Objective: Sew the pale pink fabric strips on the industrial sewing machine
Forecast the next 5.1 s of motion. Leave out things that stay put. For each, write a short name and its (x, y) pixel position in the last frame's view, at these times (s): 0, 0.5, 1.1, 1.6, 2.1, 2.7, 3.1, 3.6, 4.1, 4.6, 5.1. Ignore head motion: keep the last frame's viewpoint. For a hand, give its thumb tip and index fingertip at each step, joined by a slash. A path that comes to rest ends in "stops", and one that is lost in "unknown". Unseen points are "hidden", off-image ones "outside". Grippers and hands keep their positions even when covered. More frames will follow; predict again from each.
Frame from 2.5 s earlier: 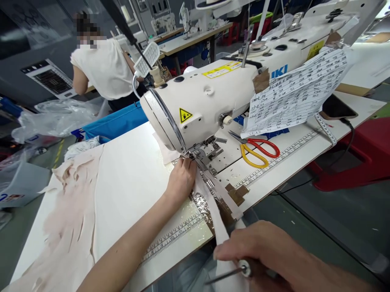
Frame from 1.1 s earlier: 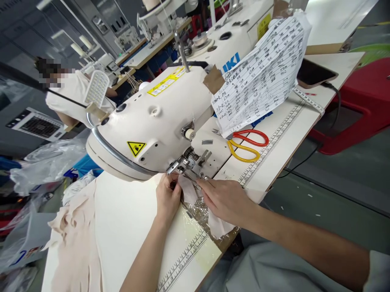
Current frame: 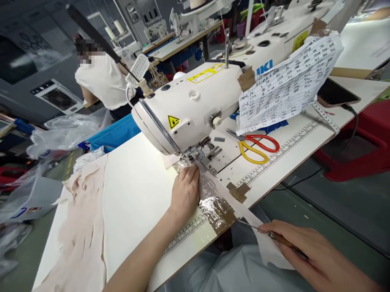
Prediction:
wooden-handled awl: (273, 235) (264, 215) (242, 202) (234, 197) (226, 192) (218, 185) (212, 193) (218, 198) (209, 175) (207, 175) (206, 174)
pale pink fabric strip: (235, 205) (233, 204) (224, 197) (221, 201) (216, 200) (212, 198) (205, 200) (207, 205) (202, 193) stops
left hand: (194, 179)/(201, 169) (188, 178)/(199, 167) (187, 176)/(198, 167) (187, 175)/(198, 167) (188, 176)/(198, 167) (191, 177)/(197, 169) (192, 176)/(196, 166) (191, 165)/(192, 167) (190, 164)/(192, 167) stops
right hand: (277, 238)/(259, 231) (256, 224)/(249, 225) (239, 204)/(233, 207) (233, 199)/(226, 200) (228, 195)/(218, 191) (220, 188)/(212, 184) (216, 195)/(205, 191) (218, 201)/(209, 196) (212, 179)/(208, 174) stops

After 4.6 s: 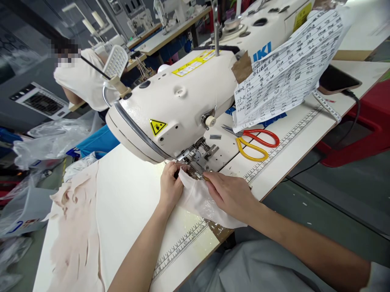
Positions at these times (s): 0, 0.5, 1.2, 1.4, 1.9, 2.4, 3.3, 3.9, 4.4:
wooden-handled awl: (205, 178) (203, 177) (206, 180) (237, 206) (245, 219) (238, 207) (224, 198) (212, 191) (216, 196)
pale pink fabric strip: (200, 199) (199, 199) (200, 199) (213, 209) (215, 211) (216, 207) (216, 204) (207, 199) (206, 197)
left hand: (185, 168)/(187, 170) (184, 170)/(185, 169) (183, 172)/(189, 172) (186, 179)/(195, 173) (194, 185)/(198, 171) (194, 184)/(196, 169) (201, 191)/(202, 173) (195, 184)/(194, 168) (196, 186)/(197, 172)
right hand: (208, 181)/(204, 176) (208, 182)/(204, 177) (216, 185)/(209, 180) (242, 209)/(234, 208) (254, 222)/(239, 217) (248, 210)/(235, 204) (239, 203)/(226, 201) (225, 194)/(215, 193) (225, 200)/(216, 198)

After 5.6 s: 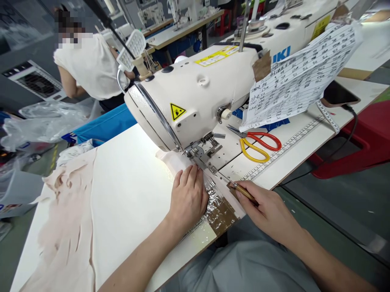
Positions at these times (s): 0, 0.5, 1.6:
wooden-handled awl: (237, 187) (237, 187) (202, 178)
pale pink fabric strip: (204, 174) (204, 175) (170, 155)
left hand: (204, 186)/(202, 169) (205, 186)/(202, 170) (193, 176)/(196, 165)
right hand: (239, 193)/(234, 192) (238, 192)/(233, 191) (205, 186)/(198, 179)

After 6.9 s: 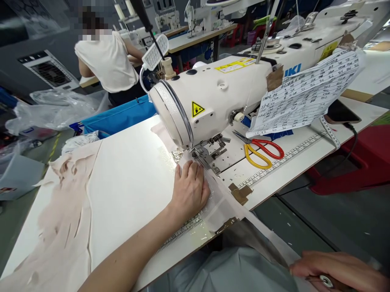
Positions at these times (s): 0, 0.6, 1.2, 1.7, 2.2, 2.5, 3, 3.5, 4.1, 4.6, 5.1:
wooden-handled awl: hidden (295, 253) (263, 225) (252, 218) (265, 224) (271, 227) (260, 221) (269, 225) (275, 227) (288, 240) (233, 195)
pale pink fabric strip: (229, 208) (233, 205) (233, 205) (228, 202) (226, 206) (229, 206) (226, 203) (226, 202) (230, 201) (237, 209) (223, 199)
left hand: (206, 179)/(203, 166) (210, 181)/(204, 168) (200, 180)/(203, 168) (194, 174)/(199, 164) (195, 174)/(200, 165) (195, 173)/(200, 164) (192, 168)/(198, 161) (202, 177)/(203, 167) (203, 180)/(204, 169) (197, 171)/(200, 164) (195, 162)/(196, 164)

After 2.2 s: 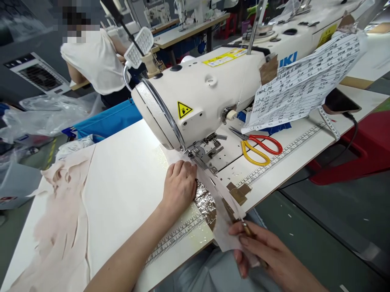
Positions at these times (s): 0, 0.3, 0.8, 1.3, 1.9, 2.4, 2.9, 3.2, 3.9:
wooden-handled awl: (263, 225) (270, 227) (258, 221) (268, 225) (274, 227) (287, 244) (230, 197) (211, 176) (205, 172)
pale pink fabric strip: (224, 207) (227, 207) (223, 204) (223, 203) (227, 201) (234, 211) (221, 200) (211, 194) (208, 192)
left hand: (191, 175)/(196, 166) (191, 174)/(196, 165) (188, 169)/(194, 162) (198, 178)/(199, 167) (200, 181)/(200, 169) (193, 172)/(196, 164) (191, 163)/(191, 165) stops

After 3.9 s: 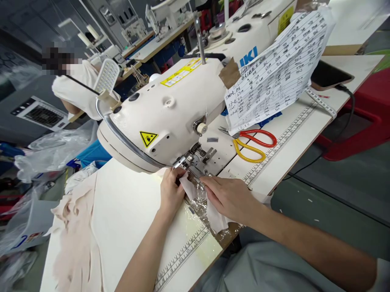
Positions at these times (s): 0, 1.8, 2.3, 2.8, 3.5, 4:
wooden-handled awl: (201, 182) hidden hidden hidden (228, 200) (220, 196)
pale pink fabric strip: (208, 203) (230, 208) (221, 198) (227, 206) (219, 210) (215, 210)
left hand: (186, 174)/(185, 176) (193, 190)/(194, 178) (190, 187)/(192, 174) (188, 187)/(191, 176) (183, 185)/(191, 175) (183, 185)/(190, 176)

